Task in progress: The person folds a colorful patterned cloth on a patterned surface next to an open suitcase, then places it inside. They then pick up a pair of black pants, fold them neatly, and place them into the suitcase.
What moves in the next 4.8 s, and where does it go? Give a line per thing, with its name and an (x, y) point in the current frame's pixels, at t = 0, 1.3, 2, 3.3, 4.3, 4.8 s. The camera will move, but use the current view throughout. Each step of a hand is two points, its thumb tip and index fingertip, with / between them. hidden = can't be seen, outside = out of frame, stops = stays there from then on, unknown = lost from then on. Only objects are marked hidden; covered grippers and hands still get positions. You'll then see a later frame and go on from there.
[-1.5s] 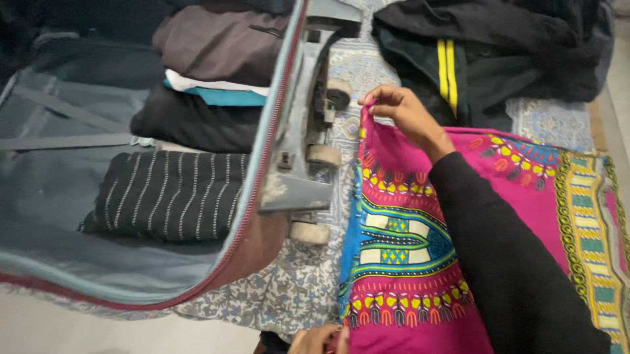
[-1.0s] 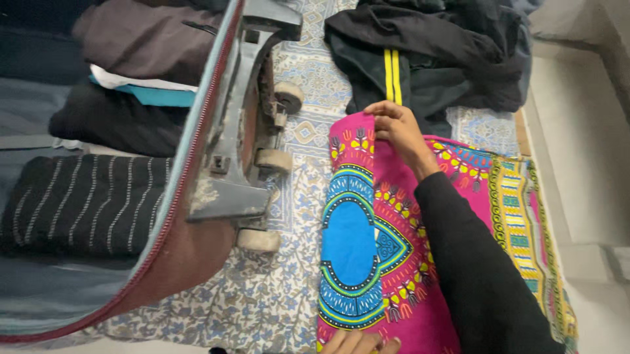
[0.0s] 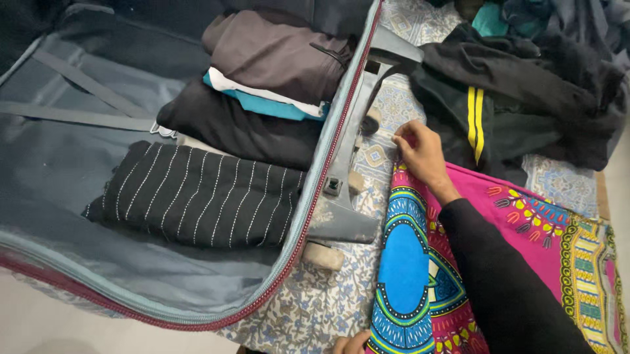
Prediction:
pink colorful patterned cloth: (482, 265) (477, 292) (473, 284) (474, 292) (479, 295) (498, 307)
left hand: (367, 348)/(364, 330) outside/(388, 329) outside/(382, 345) (341, 352)/(317, 303) outside outside
right hand: (394, 137)/(399, 135) (389, 161)/(401, 142) (402, 162)/(400, 144) (394, 175)/(380, 140) (455, 166)/(454, 157) (484, 178)/(484, 165)

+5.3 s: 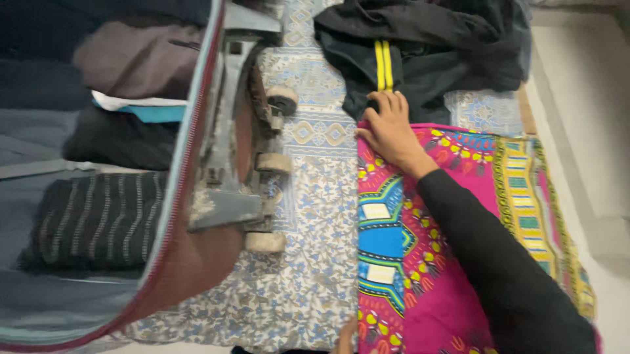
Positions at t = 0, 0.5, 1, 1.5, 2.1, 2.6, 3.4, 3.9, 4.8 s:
pink colorful patterned cloth: (463, 246) (466, 238) (424, 224) (418, 228) (428, 229) (429, 224) (428, 229) (429, 217) (435, 229)
left hand: (371, 339)/(356, 319) (373, 336)/(367, 326) (313, 334)/(298, 329) (341, 339)/(325, 320) (341, 340)/(346, 335) (368, 344)/(345, 299) (371, 331)/(361, 301) (370, 324)/(357, 282) (338, 322)/(324, 299)
right hand: (357, 133)/(368, 116) (354, 125)/(366, 116) (305, 105)/(315, 94) (344, 124)/(355, 112) (352, 120)/(356, 103) (353, 116)/(359, 100) (325, 126)/(326, 97) (312, 156)/(312, 121) (418, 121)/(426, 110)

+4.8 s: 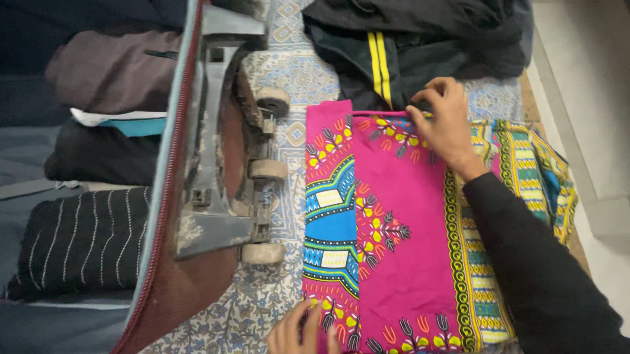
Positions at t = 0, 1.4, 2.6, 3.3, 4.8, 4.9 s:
pink colorful patterned cloth: (428, 226) (433, 221) (431, 225) (428, 237) stops
left hand: (332, 323)/(316, 301) (374, 106)/(373, 89) (380, 213)/(357, 179) (380, 213)/(363, 175) (316, 327)/(283, 297) (317, 328)/(289, 303)
right hand: (410, 112)/(418, 100) (492, 116)/(501, 107) (357, 115)/(358, 81) (318, 139)/(321, 97) (296, 127)/(323, 118) (302, 125)/(322, 119)

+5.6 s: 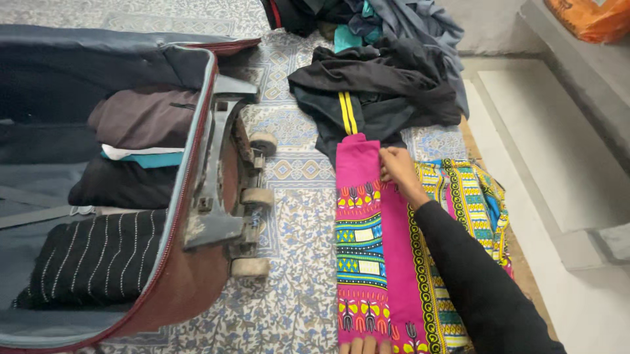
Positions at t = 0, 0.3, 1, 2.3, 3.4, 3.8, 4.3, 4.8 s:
pink colorful patterned cloth: (418, 256) (425, 252) (425, 244) (421, 239) (427, 239) (421, 236) (419, 229) (418, 229)
left hand: (390, 341)/(378, 345) (403, 353)/(385, 342) (367, 352)/(339, 315) (372, 317)/(355, 284) (489, 243)/(481, 222) (472, 197)/(464, 173) (437, 184)/(439, 167) (438, 183)/(446, 168)
right hand: (382, 150)/(380, 161) (373, 146)/(384, 144) (334, 172)/(332, 144) (531, 230)/(514, 232) (496, 169)/(495, 158) (508, 330)/(530, 308) (506, 338)/(515, 320) (513, 353)/(514, 328)

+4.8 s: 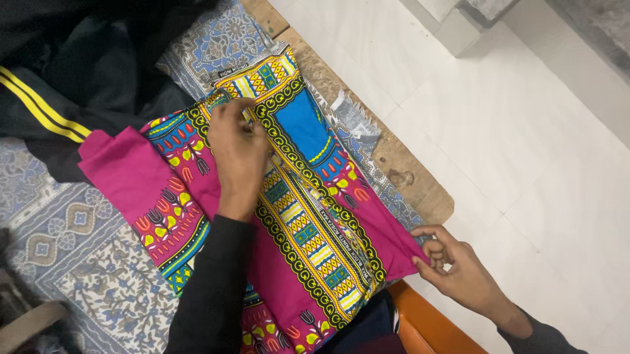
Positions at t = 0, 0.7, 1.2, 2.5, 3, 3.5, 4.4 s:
pink colorful patterned cloth: (264, 205) (258, 205) (270, 225) (314, 203) (316, 216) (302, 227) (308, 202)
left hand: (255, 126)/(250, 101) (278, 128)/(273, 85) (286, 156)/(272, 94) (365, 284)/(367, 283) (343, 318)/(330, 301) (321, 330)/(313, 315) (188, 121)/(149, 95)
right hand: (414, 264)/(409, 233) (386, 280)/(384, 237) (418, 265)/(391, 235) (255, 86)/(253, 88) (175, 153)/(149, 100) (212, 159)/(197, 91) (339, 336)/(324, 304)

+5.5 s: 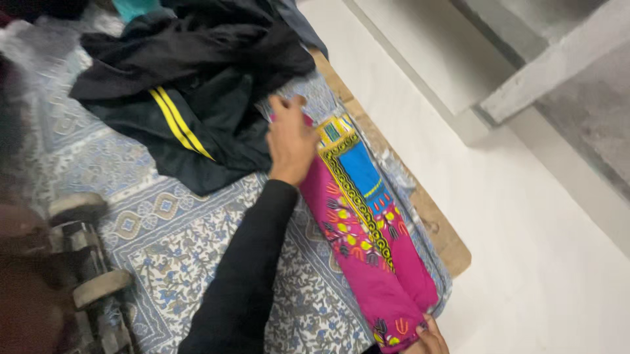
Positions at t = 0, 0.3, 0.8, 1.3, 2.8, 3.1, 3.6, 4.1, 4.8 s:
left hand: (310, 130)/(303, 103) (336, 133)/(328, 122) (334, 139)/(319, 101) (341, 144)/(325, 105) (285, 140)/(325, 126) (305, 145)/(335, 130) (314, 125)/(314, 126) (327, 124)/(315, 108) (322, 138)/(305, 123)
right hand: (411, 319)/(410, 305) (411, 318)/(414, 307) (412, 333)/(429, 311) (399, 342)/(440, 311) (398, 337)/(397, 315) (396, 336)/(396, 314) (398, 329)/(397, 318) (399, 327)/(399, 320) (396, 321)/(396, 316)

